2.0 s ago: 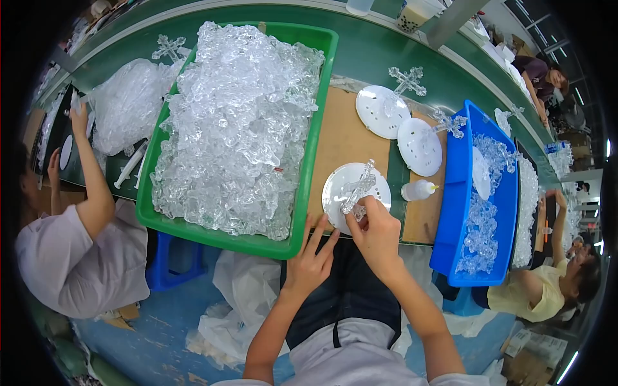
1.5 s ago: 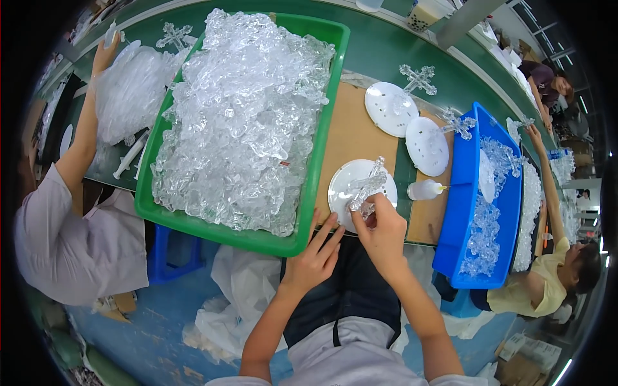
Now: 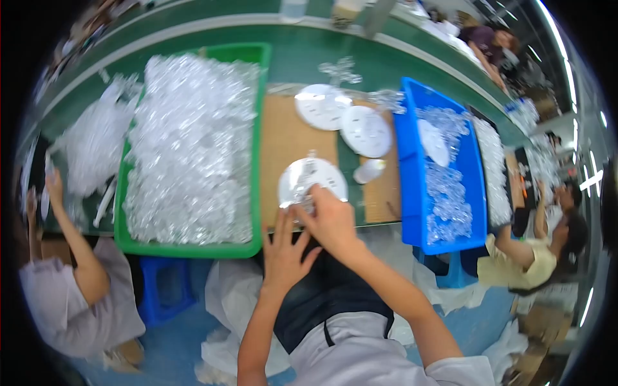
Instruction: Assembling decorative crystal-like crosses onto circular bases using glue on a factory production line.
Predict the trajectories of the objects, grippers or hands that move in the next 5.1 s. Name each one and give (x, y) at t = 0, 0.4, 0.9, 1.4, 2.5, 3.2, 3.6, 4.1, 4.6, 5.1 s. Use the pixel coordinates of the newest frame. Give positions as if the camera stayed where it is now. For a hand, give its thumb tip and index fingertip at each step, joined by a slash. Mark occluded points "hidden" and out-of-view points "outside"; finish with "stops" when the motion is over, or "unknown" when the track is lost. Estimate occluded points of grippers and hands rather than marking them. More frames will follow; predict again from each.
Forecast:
small glue squeeze bottle: (369, 171) (369, 171) (369, 171) (369, 171) (369, 171) (365, 224) (345, 247) (346, 243) (349, 241) (340, 252)
small clear crystal ornament: hidden hidden (451, 214) (339, 211) (327, 204) stops
left hand: (317, 247)/(311, 223) (310, 246)/(302, 222) (309, 244)/(301, 221) (315, 244)/(307, 221) (319, 237)/(313, 216) (307, 225)/(305, 208) unknown
right hand: (298, 208)/(312, 196) (435, 224)/(433, 210) (440, 223)/(445, 209) (340, 217)/(347, 206) (326, 206)/(333, 199) (355, 233)/(369, 213) (337, 256)/(345, 238) (338, 250)/(346, 235) (341, 248)/(351, 233) (332, 260)/(341, 244)

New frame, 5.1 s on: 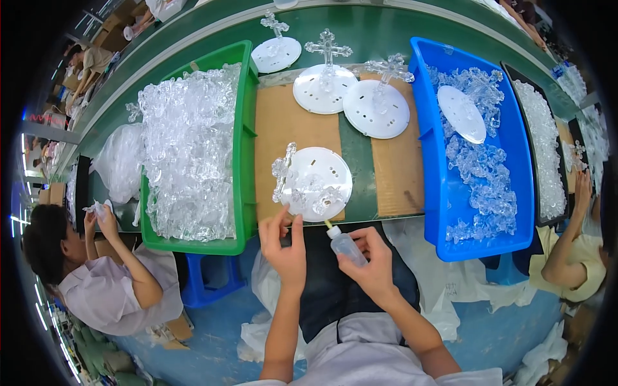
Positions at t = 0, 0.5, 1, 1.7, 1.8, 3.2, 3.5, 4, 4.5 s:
white round base with crystal cross: (276, 54) (276, 54) (276, 54) (276, 54) (276, 54) outside (298, 157) (288, 171) (288, 171)
small glue squeeze bottle: (347, 248) (330, 243) (341, 247) (371, 164) stops
clear crystal figurine: hidden hidden hidden hidden hidden hidden hidden (213, 190) (341, 191)
left hand: (297, 217)/(285, 205) (299, 205)/(289, 187) (299, 206)/(289, 190) (295, 240)/(292, 225) (299, 236)/(296, 221) (217, 229)/(198, 215) (210, 190)/(196, 175) (211, 208)/(200, 198) (318, 214)/(304, 190)
right hand: (341, 255)/(352, 238) (324, 249)/(334, 234) (335, 254)/(344, 234) (327, 206)/(337, 169) (308, 194)/(318, 161) outside (304, 126)/(289, 127) (267, 217)/(236, 187) (344, 188)/(337, 182)

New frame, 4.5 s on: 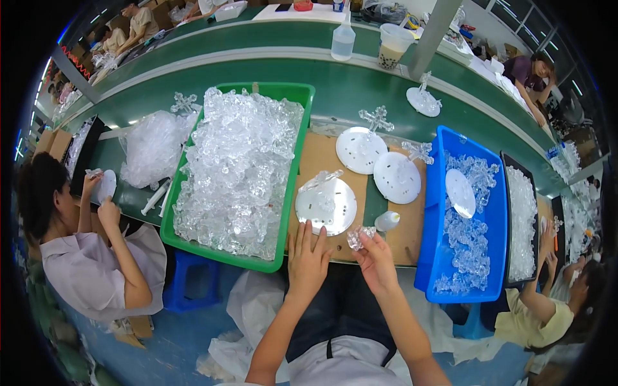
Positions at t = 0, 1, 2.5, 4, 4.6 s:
clear crystal figurine: (360, 237) (324, 233) (325, 231) (320, 232) (320, 232)
small clear crystal ornament: hidden hidden hidden (372, 256) (343, 228)
left hand: (331, 252)/(325, 229) (331, 271)/(330, 254) (335, 265)/(333, 247) stops
right hand: (364, 236)/(358, 229) (317, 237)/(330, 234) (322, 232)/(335, 226) (376, 259)/(381, 240) (355, 244)/(348, 231)

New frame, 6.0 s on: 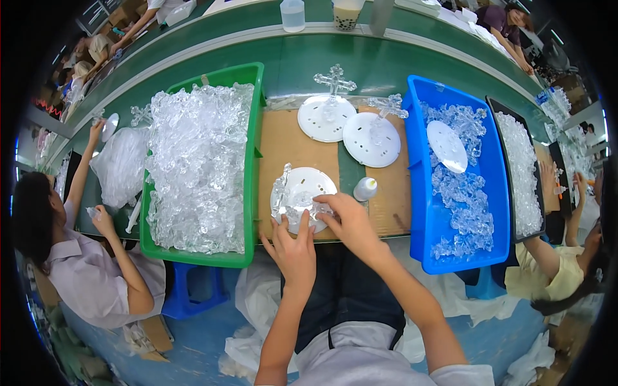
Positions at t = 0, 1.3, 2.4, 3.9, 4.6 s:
small glue squeeze bottle: (365, 189) (337, 252) (340, 250) (347, 237) (365, 189)
left hand: (310, 230)/(304, 212) (304, 233)/(301, 215) (306, 233)/(302, 214) (288, 222)/(279, 206) (296, 253)/(292, 242)
right hand: (320, 218)/(320, 204) (329, 259)/(336, 239) (332, 256)/(340, 235) (340, 246)/(354, 224) (353, 215)/(341, 188)

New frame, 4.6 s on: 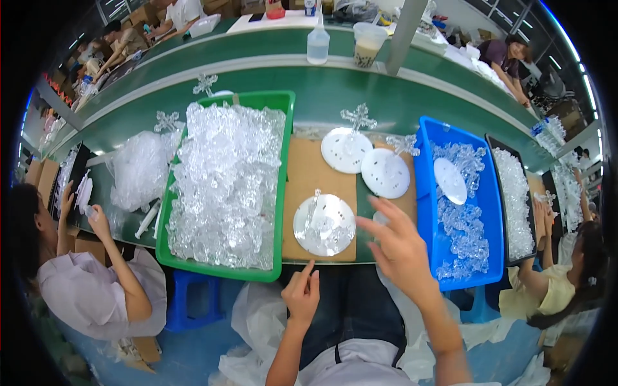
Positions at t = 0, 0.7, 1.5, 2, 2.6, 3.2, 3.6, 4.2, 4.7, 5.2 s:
white round base with crystal cross: (324, 224) (363, 84) (447, 117) stops
white round base with crystal cross: (347, 150) (347, 150) (336, 202) (334, 213) stops
white round base with crystal cross: (221, 94) (221, 94) (221, 94) (221, 94) (327, 121) (340, 147) stops
clear crystal figurine: hidden hidden hidden hidden hidden (329, 251) (361, 245) (329, 236) (325, 235) (328, 228)
left hand: (317, 271)/(314, 260) (344, 289)/(347, 276) (335, 305)/(336, 290) (348, 305)/(350, 291) (249, 245)/(237, 224) (324, 262)/(315, 255) (331, 248)/(327, 228) (341, 272)/(335, 253) (341, 268)/(335, 243) (339, 265)/(332, 240)
right hand: (378, 237)/(372, 212) (384, 67)/(380, 58) (338, 185)/(321, 179) (297, 69)/(282, 56) (362, 96)/(354, 89) (333, 265)/(328, 248) (356, 251)/(354, 235) (324, 240)/(332, 230) stops

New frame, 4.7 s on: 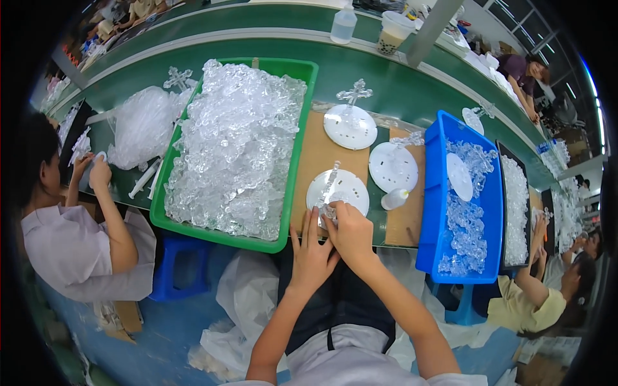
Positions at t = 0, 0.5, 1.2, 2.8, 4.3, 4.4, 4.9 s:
small glue squeeze bottle: (394, 199) (394, 199) (394, 199) (394, 199) (394, 199) (394, 199) (378, 252)
small clear crystal ornament: hidden hidden hidden (459, 257) (357, 214) stops
left hand: (339, 250)/(336, 223) (337, 246)/(333, 219) (341, 246)/(337, 220) (332, 245)/(330, 219) (336, 230)/(336, 212) (334, 231)/(335, 213) (330, 231)/(333, 213)
right hand: (326, 217)/(334, 208) (324, 214)/(334, 206) (329, 214)/(337, 206) (452, 260)/(450, 251) (352, 218)/(368, 212) (370, 221)/(390, 211) (366, 254)/(378, 236)

